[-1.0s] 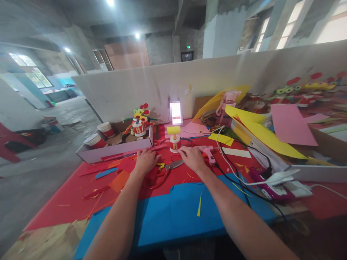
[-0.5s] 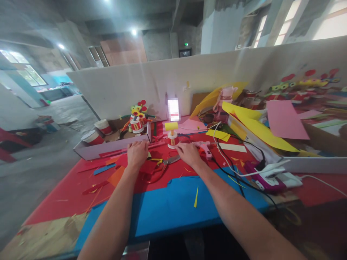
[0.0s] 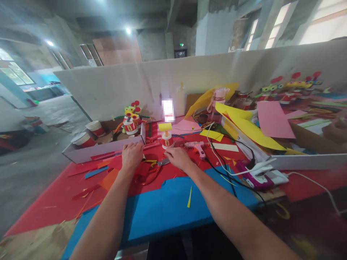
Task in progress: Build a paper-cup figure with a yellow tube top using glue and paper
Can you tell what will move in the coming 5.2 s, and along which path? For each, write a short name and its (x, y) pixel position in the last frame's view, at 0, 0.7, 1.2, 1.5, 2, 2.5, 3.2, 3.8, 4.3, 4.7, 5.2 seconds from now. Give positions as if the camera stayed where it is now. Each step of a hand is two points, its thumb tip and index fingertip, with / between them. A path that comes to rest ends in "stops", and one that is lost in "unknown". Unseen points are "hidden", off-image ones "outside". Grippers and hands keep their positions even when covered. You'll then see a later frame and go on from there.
small yellow-green roll: (142, 157) (142, 157) (143, 157) (135, 143) (122, 133) hidden hidden hidden hidden hidden hidden
wide red paper strip: (142, 169) (142, 169) (142, 169) (142, 169) (142, 169) (136, 165) (156, 167) (158, 170) (161, 158) (157, 158) (113, 170)
left hand: (143, 147)/(142, 150) (131, 148)/(131, 151) (147, 160)/(144, 158) (137, 148)/(134, 142) (127, 135)/(122, 133) (137, 169)/(142, 164) (161, 153)/(158, 154) (167, 160)/(165, 159) (162, 156)/(158, 159) (155, 156)/(155, 158) (115, 161)/(118, 162)
right hand: (166, 153)/(166, 155) (166, 154)/(167, 157) (166, 155)/(167, 157) (166, 155)/(167, 156) (165, 156)/(166, 158) (165, 157)/(166, 160) (165, 146)/(166, 157) (167, 148)/(170, 154) (170, 146)/(171, 149) (168, 147)/(172, 154) (165, 149)/(167, 156)

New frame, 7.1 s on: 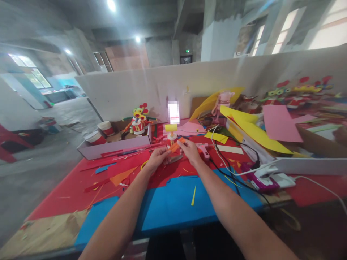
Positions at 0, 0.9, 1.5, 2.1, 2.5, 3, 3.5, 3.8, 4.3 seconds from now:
long orange paper strip: (173, 148) (180, 141) (178, 138) (172, 138) (172, 137) (173, 137) (168, 138) stops
right hand: (178, 141)/(179, 146) (174, 143)/(177, 151) (171, 146)/(174, 149) (172, 144)/(173, 150) (172, 145)/(172, 147) (172, 145)/(174, 148) (171, 145)/(171, 151) (169, 147)/(170, 150) (170, 148)/(170, 151)

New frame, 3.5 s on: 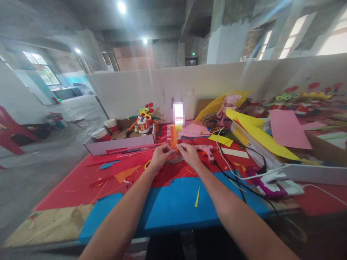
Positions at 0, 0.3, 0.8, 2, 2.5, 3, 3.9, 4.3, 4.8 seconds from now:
long orange paper strip: (173, 138) (172, 138) (171, 139) (162, 143) stops

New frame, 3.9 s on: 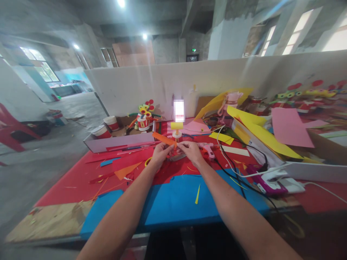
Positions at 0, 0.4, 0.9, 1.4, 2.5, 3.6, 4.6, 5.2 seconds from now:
yellow and red handled scissors: (168, 160) (168, 160) (168, 160) (168, 160) (168, 160) (168, 160) (169, 148) (170, 143)
long orange paper strip: (165, 139) (165, 139) (164, 139) (165, 139) (173, 138) (165, 136) (201, 120) (191, 122)
left hand: (176, 146)/(174, 149) (175, 144)/(172, 149) (175, 146)/(173, 149) (176, 146)/(173, 150) (178, 149)/(173, 154) (178, 148)/(174, 153) (158, 158)/(160, 154) (165, 150)/(165, 149)
right hand: (176, 143)/(175, 147) (174, 146)/(175, 150) (174, 146)/(174, 149) (175, 146)/(176, 148) (179, 139)/(179, 145) (176, 142)/(175, 145) (203, 127)/(204, 130) (195, 130)/(195, 132)

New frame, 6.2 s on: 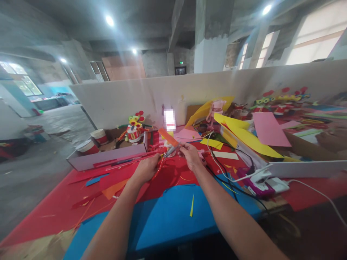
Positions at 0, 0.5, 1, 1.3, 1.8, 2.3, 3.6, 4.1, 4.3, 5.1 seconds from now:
yellow and red handled scissors: (164, 156) (164, 156) (165, 156) (165, 155) (165, 156) (163, 153) (156, 151) stops
long orange paper strip: (169, 138) (169, 138) (169, 138) (169, 138) (169, 153) (169, 170) stops
small orange paper piece: hidden hidden hidden hidden (183, 147) (170, 153) (168, 154) (168, 156) stops
left hand: (159, 164)/(160, 162) (158, 164)/(160, 163) (157, 163)/(159, 163) (157, 164)/(159, 163) (158, 162)/(160, 160) (170, 160)/(163, 156) (167, 158)/(159, 155) stops
right hand: (177, 147)/(178, 147) (177, 147)/(177, 147) (177, 146)/(177, 147) (177, 146)/(177, 147) (178, 145)/(179, 145) (169, 154)/(172, 152) (169, 151)/(169, 158) (169, 152)/(169, 158) (167, 158)/(168, 161) (164, 159)/(168, 162)

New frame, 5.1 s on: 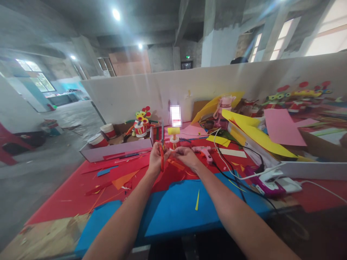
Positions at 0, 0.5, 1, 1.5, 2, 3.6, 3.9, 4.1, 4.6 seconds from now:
yellow and red handled scissors: (162, 147) (163, 147) (165, 148) (164, 147) (162, 148) (169, 157) (172, 154) (175, 150) (174, 151)
small orange paper piece: (173, 152) (174, 150) (175, 153) (174, 150) (178, 148) hidden (188, 142) (192, 139) (187, 141)
left hand: (172, 152)/(164, 148) (173, 152)/(165, 149) (175, 154)/(167, 150) (173, 153)/(166, 150) (172, 152)/(164, 150) (166, 165)/(165, 161) unknown
right hand: (170, 154)/(173, 157) (173, 150)/(175, 152) (176, 146)/(176, 153) (175, 148)/(177, 150) (178, 143)/(176, 149) unknown

